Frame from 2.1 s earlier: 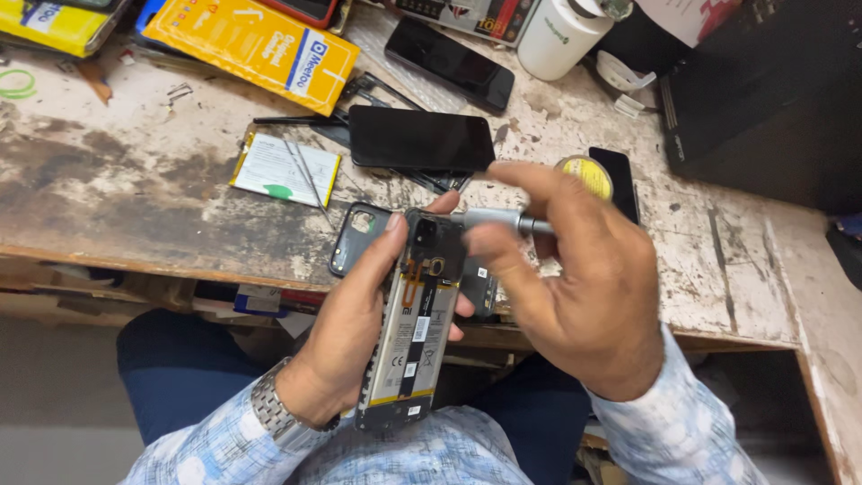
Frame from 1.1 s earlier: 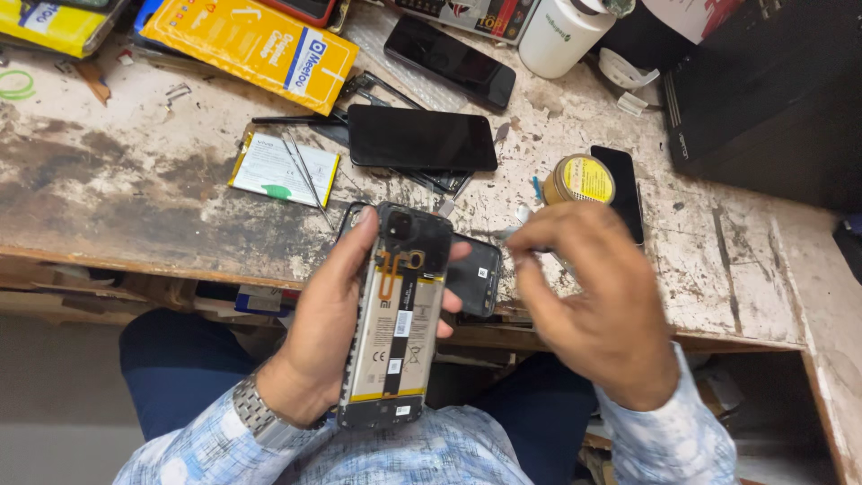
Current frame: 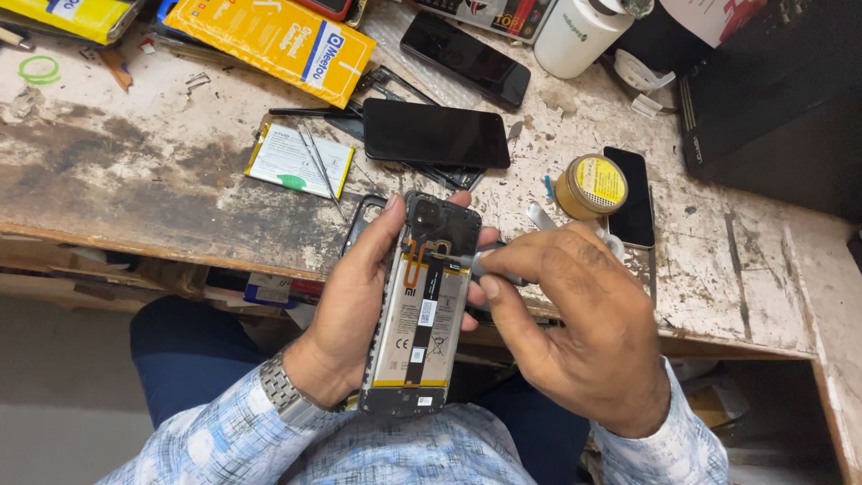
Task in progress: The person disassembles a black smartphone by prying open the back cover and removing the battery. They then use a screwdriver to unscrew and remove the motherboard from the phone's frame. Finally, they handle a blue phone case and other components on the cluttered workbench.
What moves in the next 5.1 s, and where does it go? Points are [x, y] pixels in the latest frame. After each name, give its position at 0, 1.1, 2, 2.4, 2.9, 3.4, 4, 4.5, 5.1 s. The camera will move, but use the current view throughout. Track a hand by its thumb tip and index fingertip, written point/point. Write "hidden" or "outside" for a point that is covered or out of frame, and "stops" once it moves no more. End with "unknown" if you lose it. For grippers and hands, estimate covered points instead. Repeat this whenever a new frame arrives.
opened black smartphone with exposed battery: [422, 306] [416, 297] [407, 329] [412, 315] [430, 306] [430, 301] [431, 297] [428, 296] [408, 289]
silver precision screwdriver: [488, 263] [503, 243] [507, 267] [589, 242] [540, 270] [520, 276] [497, 283] [507, 286] hidden
black plastic motherboard cover: [443, 228] [435, 214] [429, 247] [432, 237] [446, 230] [450, 223] [444, 215] [448, 213] [511, 198]
fingerprint sensor with orange flex cable: [418, 260] [412, 246] [403, 279] [405, 267] [420, 260] [423, 255] [421, 245] [418, 244] [389, 242]
left hand: [390, 199]/[470, 196] [384, 188]/[462, 184] [375, 220]/[462, 256] [378, 206]/[470, 236] [389, 206]/[477, 223] [393, 201]/[478, 220] [393, 192]/[466, 215] [388, 189]/[469, 215] [352, 186]/[446, 199]
right hand: [490, 283]/[495, 261] [488, 236]/[489, 212] [494, 280]/[491, 256] [571, 244]/[582, 232] [477, 264]/[480, 220] [475, 259]/[487, 204] [474, 256]/[472, 200] [480, 257]/[493, 195] [531, 235]/[551, 183]

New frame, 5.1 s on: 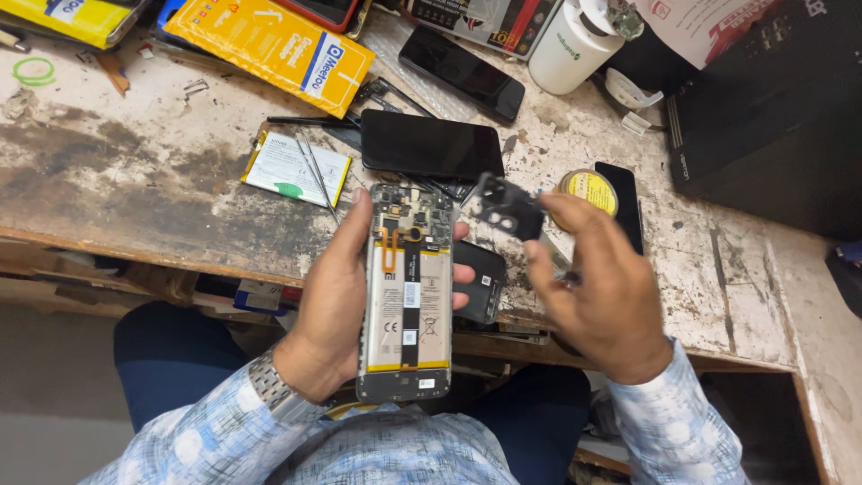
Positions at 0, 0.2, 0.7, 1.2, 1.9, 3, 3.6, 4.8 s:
opened black smartphone with exposed battery: [408, 294] [387, 290] [397, 291] [423, 293] [424, 301] [428, 298] [428, 302] [435, 293]
silver precision screwdriver: hidden hidden hidden [497, 261] [477, 272] [480, 257] [460, 254] [462, 235]
black plastic motherboard cover: [509, 207] [496, 233] [483, 274] stops
fingerprint sensor with orange flex cable: [391, 248] [363, 247] [375, 250] [408, 256] [413, 262] [413, 245] hidden hidden
phone motherboard: [414, 217] [388, 209] [398, 213] [430, 218] [430, 210] [434, 203] [434, 202] [437, 192]
left hand: [356, 193]/[447, 207] [322, 190]/[429, 201] [334, 195]/[437, 204] [371, 210]/[436, 220] [379, 211]/[441, 220] [381, 197]/[463, 224] [388, 203]/[464, 237] [401, 191]/[471, 242]
right hand: [528, 244]/[548, 194] [519, 264]/[530, 222] [488, 273]/[498, 239] [450, 257]/[456, 243] [425, 267]/[424, 233] [424, 249]/[427, 224] [435, 258]/[437, 236] [440, 246]/[447, 225]

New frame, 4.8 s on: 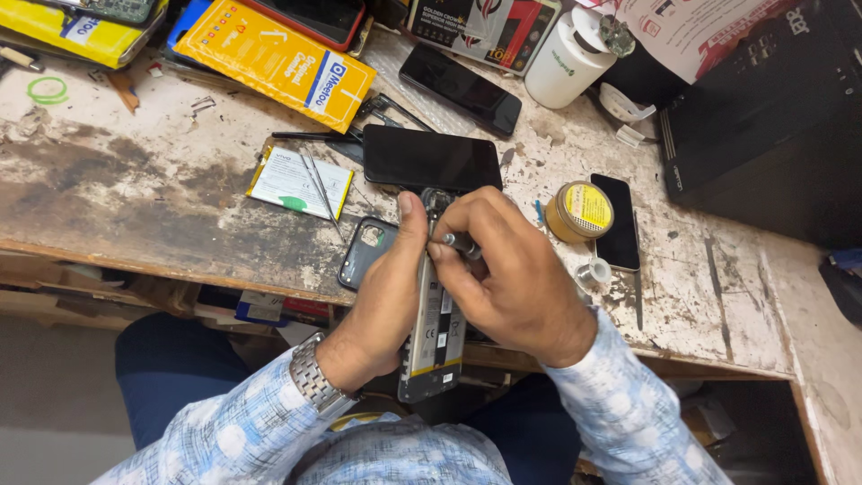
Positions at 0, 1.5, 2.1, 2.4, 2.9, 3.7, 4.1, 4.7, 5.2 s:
opened black smartphone with exposed battery: [435, 300] [370, 290] [388, 305] [397, 312] [398, 313] [398, 315] [399, 314] [404, 322] [406, 322]
silver precision screwdriver: [461, 244] [475, 262] [475, 269] [472, 265] [472, 273] [463, 269] [474, 278] [500, 291] [503, 293]
phone motherboard: [436, 202] [370, 218] [392, 237] [406, 245] [408, 245] [414, 247] [416, 245] [425, 249] [429, 247]
left hand: [402, 202]/[469, 250] [295, 199]/[408, 209] [325, 224]/[425, 246] [348, 234]/[433, 266] [345, 235]/[437, 263] [357, 234]/[435, 263] [363, 230]/[405, 211] [422, 274]/[399, 203] [425, 264]/[417, 262]
right hand: [440, 254]/[447, 234] [461, 270]/[462, 266] [433, 267]/[440, 254] [436, 273]/[453, 258] [444, 272]/[455, 266] [445, 273]/[459, 262] [449, 275]/[458, 267] [457, 283]/[470, 271] [459, 281]/[471, 267]

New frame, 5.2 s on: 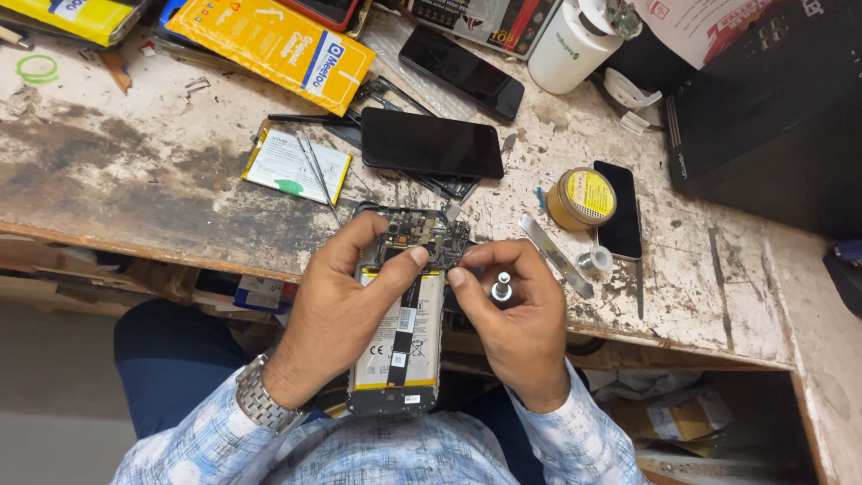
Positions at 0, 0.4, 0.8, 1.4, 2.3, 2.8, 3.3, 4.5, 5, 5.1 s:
opened black smartphone with exposed battery: [401, 315] [404, 315] [400, 309] [394, 316] [398, 317] [400, 321] [402, 307] [406, 295] [392, 286] [383, 279]
silver precision screwdriver: [501, 287] [485, 284] [468, 279] [512, 244] [499, 256] [508, 258] [504, 268] [497, 259] [534, 187] [549, 184]
phone motherboard: [426, 240] [426, 239] [419, 238] [414, 241] [413, 254] [423, 247] [415, 236] [423, 219] [439, 159] [460, 155]
left hand: [421, 257]/[413, 255] [420, 261]/[412, 262] [411, 256]/[405, 244] [410, 266]/[411, 240] [408, 289]/[412, 235] [416, 290]/[398, 236] [404, 250]/[401, 247] [402, 238]/[401, 228] [408, 257]/[394, 199] [392, 248]/[383, 188]
right hand: [456, 275]/[469, 260] [449, 268]/[462, 263] [446, 272]/[459, 264] [458, 236]/[459, 226] [447, 261]/[459, 246] [455, 257]/[469, 238] [451, 251]/[470, 232] [449, 240]/[480, 204] [486, 172]/[490, 166] [506, 166]/[510, 161]

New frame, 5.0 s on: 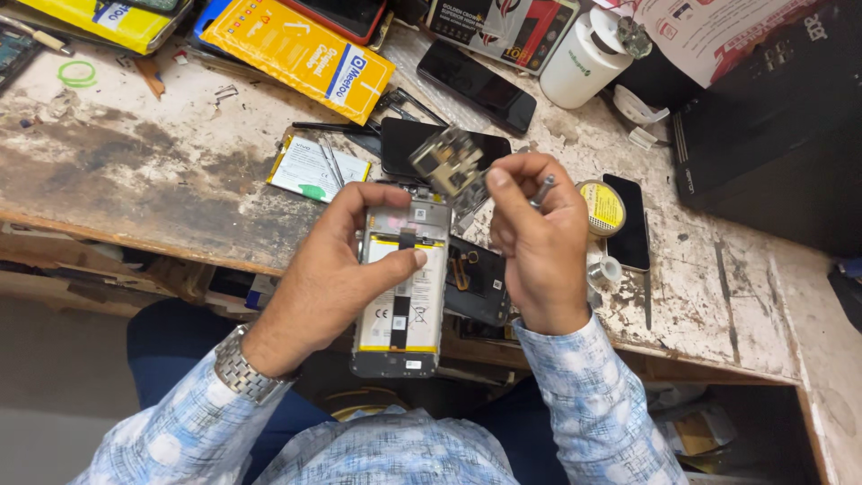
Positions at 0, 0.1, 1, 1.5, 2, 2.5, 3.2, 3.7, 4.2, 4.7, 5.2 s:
opened black smartphone with exposed battery: [404, 286] [395, 279] [235, 175] [258, 194] stops
silver precision screwdriver: [543, 191] [558, 189] [538, 230] [563, 232] [571, 235] [552, 243] [507, 247] [513, 242] stops
phone motherboard: [451, 163] [471, 159] [470, 225] [494, 227] [498, 227] [476, 236] [445, 251] [450, 250] stops
yellow Meetoo packet: [299, 54] [299, 54] [299, 54] [307, 48] [276, 42] [161, 130] [181, 140] stops
blue-backed phone: [210, 19] [210, 19] [210, 19] [210, 19] [210, 19] [210, 19] [210, 19] outside outside outside outside
left hand: [419, 258]/[406, 201] [404, 249]/[395, 191] [245, 142]/[174, 66] [242, 62]/[266, 53] [202, 50]/[203, 40] [84, 149]/[86, 122] [188, 46]/[212, 13] [166, 32]/outside [172, 29]/outside outside [194, 27]/outside
right hand: [496, 176]/[500, 171] [516, 171]/[519, 166] [501, 216]/[507, 210] [524, 219]/[532, 212] [529, 219]/[534, 212] [507, 228]/[514, 219] [470, 238]/[475, 231] [477, 236]/[480, 230] stops

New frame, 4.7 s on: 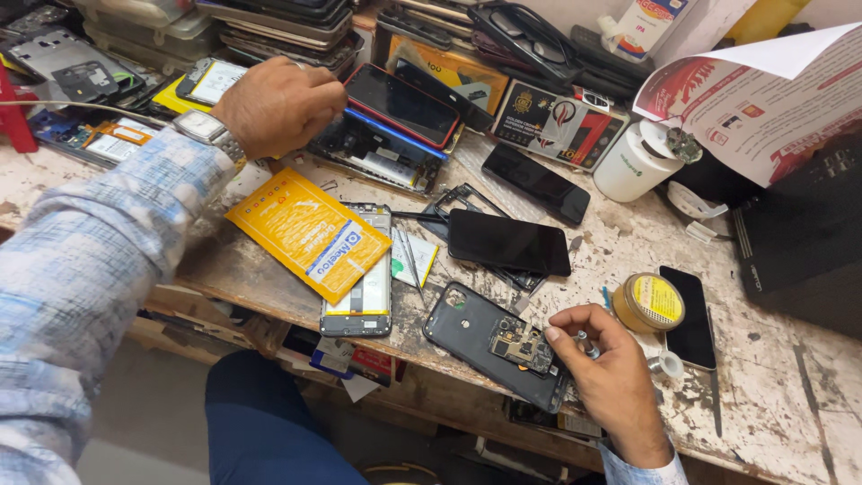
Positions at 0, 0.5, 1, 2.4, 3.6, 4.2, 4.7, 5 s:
silver precision screwdriver: [587, 344] [587, 346] [584, 345] [628, 348] [639, 362] [579, 408] [592, 401] [578, 406]
phone motherboard: [523, 345] [524, 346] [522, 346] [560, 349] [591, 338] hidden hidden hidden
blue-backed phone: [387, 135] [393, 141] [397, 149] [407, 159] [451, 216] [545, 360] [560, 351] [525, 341]
left hand: [330, 116]/[331, 110] [334, 155]/[344, 134] [331, 166]/[335, 144] [361, 147]/[383, 129] [339, 178]/[374, 156] [503, 353]/[529, 325] [513, 338]/[552, 302] [453, 303]/[472, 264]
right hand: [550, 332]/[553, 326] [550, 335]/[553, 330] [549, 334]/[553, 328] [587, 334]/[587, 323] [621, 342]/[630, 335] [529, 432]/[553, 312] [546, 400]/[571, 316] [521, 406]/[552, 319]

